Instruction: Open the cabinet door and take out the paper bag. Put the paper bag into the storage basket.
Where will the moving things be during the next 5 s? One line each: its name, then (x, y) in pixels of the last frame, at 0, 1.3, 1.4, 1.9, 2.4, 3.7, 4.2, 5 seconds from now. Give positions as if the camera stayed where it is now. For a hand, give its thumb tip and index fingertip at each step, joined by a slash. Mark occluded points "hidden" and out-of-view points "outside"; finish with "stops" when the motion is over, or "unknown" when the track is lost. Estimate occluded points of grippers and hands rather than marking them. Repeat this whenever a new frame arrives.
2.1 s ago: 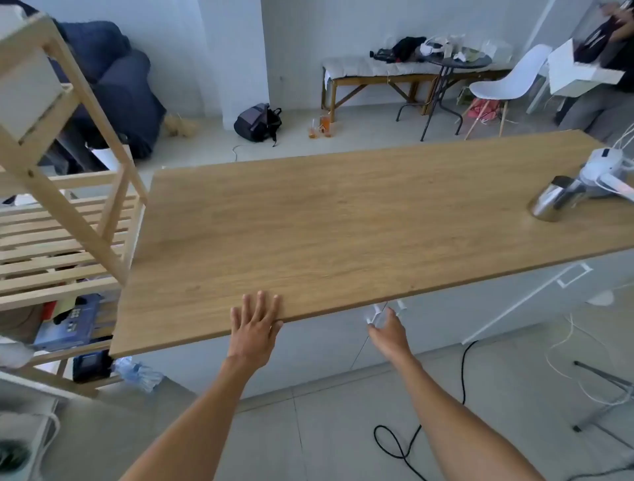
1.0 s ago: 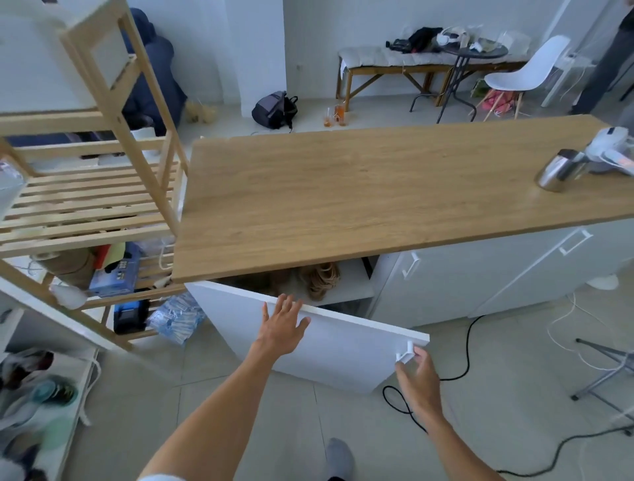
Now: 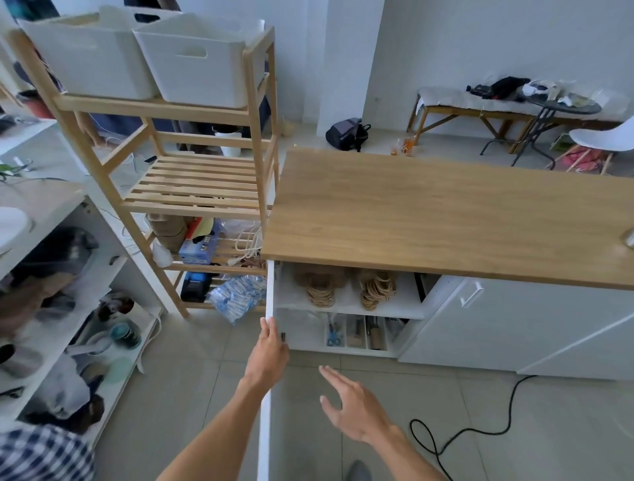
white cabinet door: (266, 372) (188, 374) stops
stack of wide brown paper bags: (320, 281) (319, 269) (319, 273) (316, 316) (321, 345) (326, 209) (325, 207) (308, 209)
clear plastic sleeve with a wide paper bag: (318, 286) (317, 278) (317, 282) (313, 330) (319, 364) (325, 224) (322, 222) (307, 222)
left hand: (281, 344)/(271, 322) (301, 280)/(298, 284) (302, 286)/(299, 285) (304, 311)/(301, 315) (306, 342)/(303, 343) (317, 191)/(306, 202) (310, 205)/(294, 219) (341, 297)/(340, 304)
right hand: (320, 394)/(321, 360) (333, 278)/(341, 277) (333, 281)/(343, 278) (334, 305)/(342, 316) (345, 339)/(349, 348) (354, 199)/(362, 211) (358, 208)/(368, 215) (402, 295)/(400, 302)

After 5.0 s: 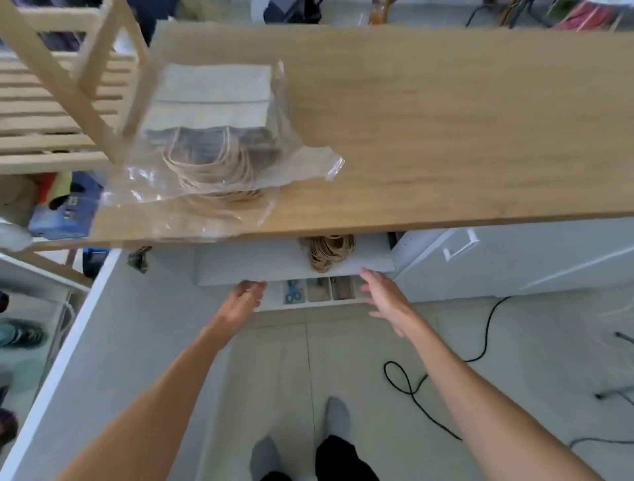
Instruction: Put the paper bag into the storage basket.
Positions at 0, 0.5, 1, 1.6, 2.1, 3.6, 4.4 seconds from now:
stack of narrow brown paper bags: (330, 246) (330, 246) (330, 250) (332, 276) (308, 422) outside outside
plastic pack of narrow paper bags: (323, 254) (323, 254) (326, 257) (328, 283) (307, 414) (432, 57) (425, 73)
left hand: (264, 286)/(265, 294) (292, 215)/(286, 226) (311, 243)/(312, 252) (315, 267)/(308, 268) (300, 374)/(285, 351) (376, 73)/(354, 95) (367, 69)/(343, 82)
right hand: (358, 270)/(358, 274) (357, 212)/(357, 224) (336, 235)/(339, 238) (334, 266)/(333, 267) (325, 374)/(328, 355) (417, 66)/(407, 93) (404, 69)/(403, 83)

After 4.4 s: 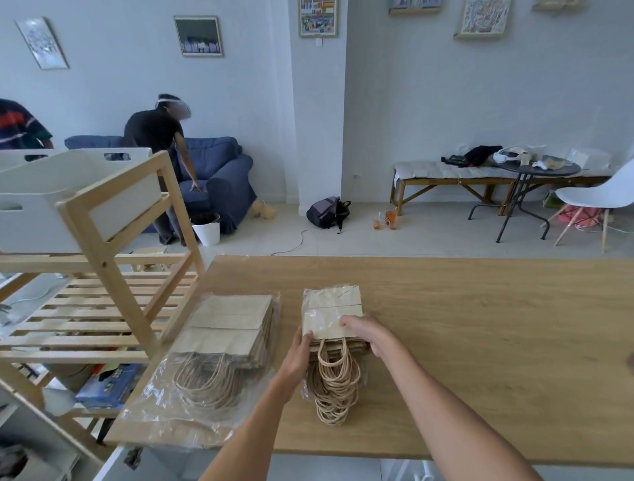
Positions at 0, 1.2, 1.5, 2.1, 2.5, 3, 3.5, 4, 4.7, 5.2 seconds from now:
stack of narrow brown paper bags: (334, 319) (346, 313) (358, 289) (259, 257) (147, 194) (47, 142) (55, 154) (58, 178) stops
plastic pack of narrow paper bags: (332, 347) (318, 343) (320, 338) (330, 327) stops
left hand: (311, 327)/(304, 324) (305, 317)/(309, 331) (310, 309)/(306, 315) (237, 248)/(247, 263) (119, 189)/(133, 199) (9, 125)/(39, 148) outside outside/(4, 201) outside (1, 198)/(3, 205)
right hand: (339, 324)/(348, 325) (346, 315)/(347, 326) (362, 291)/(355, 306) (260, 257)/(255, 274) (138, 191)/(143, 210) (52, 140)/(38, 157) (43, 140)/(53, 158) (41, 167)/(72, 185) (45, 171)/(74, 193) (47, 149)/(80, 145)

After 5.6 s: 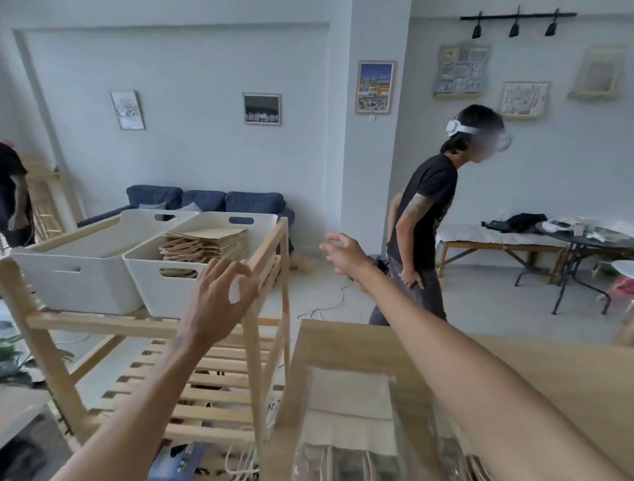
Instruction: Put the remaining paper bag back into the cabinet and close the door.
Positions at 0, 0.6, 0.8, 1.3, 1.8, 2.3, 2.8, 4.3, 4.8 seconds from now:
stack of wide brown paper bags: (349, 426) (349, 426) (349, 426) (341, 420) (345, 404) (344, 405) (347, 404) (402, 379) (417, 335)
clear plastic sleeve with a wide paper bag: (349, 434) (349, 434) (349, 434) (345, 446) (341, 427) (337, 423) (342, 424) (329, 400) (346, 404)
left hand: (257, 282)/(249, 280) (328, 441)/(296, 433) (330, 431)/(309, 449) (320, 395)/(314, 410) (318, 365)/(309, 382) (316, 388)/(313, 412) (317, 391)/(321, 409) (315, 386)/(300, 381) (369, 432)/(345, 394)
right hand: (321, 247)/(325, 239) (425, 435)/(408, 430) (397, 427)/(389, 433) (375, 405)/(380, 415) (370, 401)/(374, 404) (348, 403)/(357, 418) (352, 385)/(369, 405) (415, 383)/(418, 390) (443, 344)/(437, 348)

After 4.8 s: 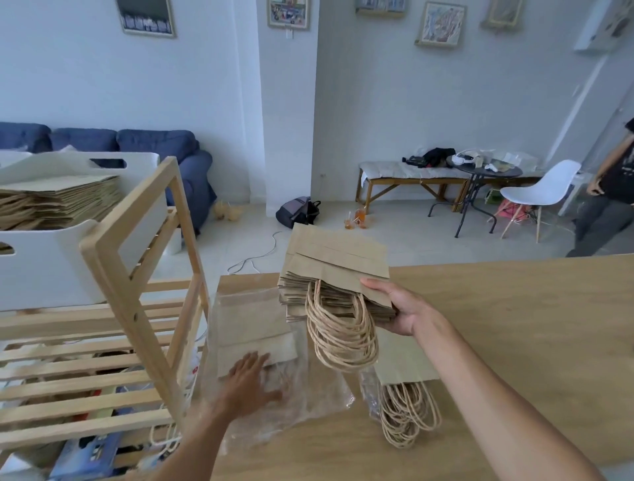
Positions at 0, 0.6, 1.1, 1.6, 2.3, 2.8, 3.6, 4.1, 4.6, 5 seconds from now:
stack of wide brown paper bags: (337, 278) (300, 312) (289, 355) (297, 367) (302, 374) (300, 372) (301, 291) (131, 81) outside outside
clear plastic sleeve with a wide paper bag: (263, 362) (231, 378) stops
left hand: (287, 386)/(266, 349) (269, 322)/(260, 294) (275, 357)/(268, 336) (282, 365)/(245, 326) (283, 369)/(245, 338) (288, 373)/(267, 361) (271, 258)/(249, 244) outside outside outside
right hand: (358, 287)/(354, 291) (330, 303)/(321, 314) (332, 319)/(323, 350) (310, 364)/(323, 333) (317, 380)/(346, 327) (312, 385)/(333, 353) (316, 277)/(315, 263) (160, 70)/(170, 63) outside outside

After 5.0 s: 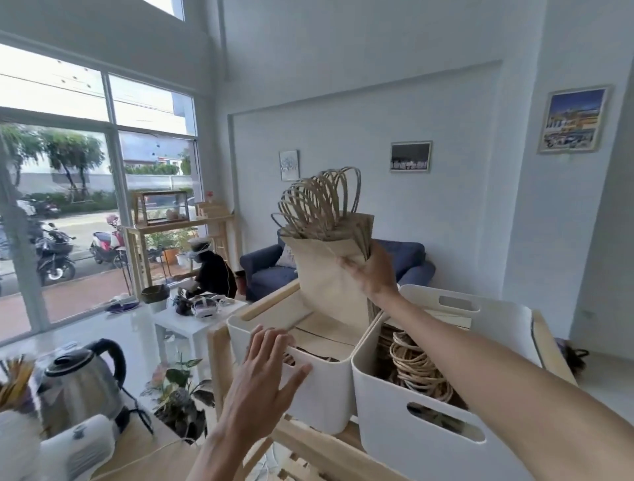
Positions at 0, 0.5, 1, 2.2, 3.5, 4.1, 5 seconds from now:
stack of wide brown paper bags: (332, 273) (315, 326) (316, 309) (328, 338) hidden hidden hidden
left hand: (308, 360)/(296, 348) (308, 361)/(299, 324) (305, 362)/(293, 350) (326, 369)/(304, 335) outside outside outside
right hand: (337, 258)/(345, 253) (332, 347)/(329, 282) (338, 335)/(334, 282) (379, 317)/(367, 277) unknown

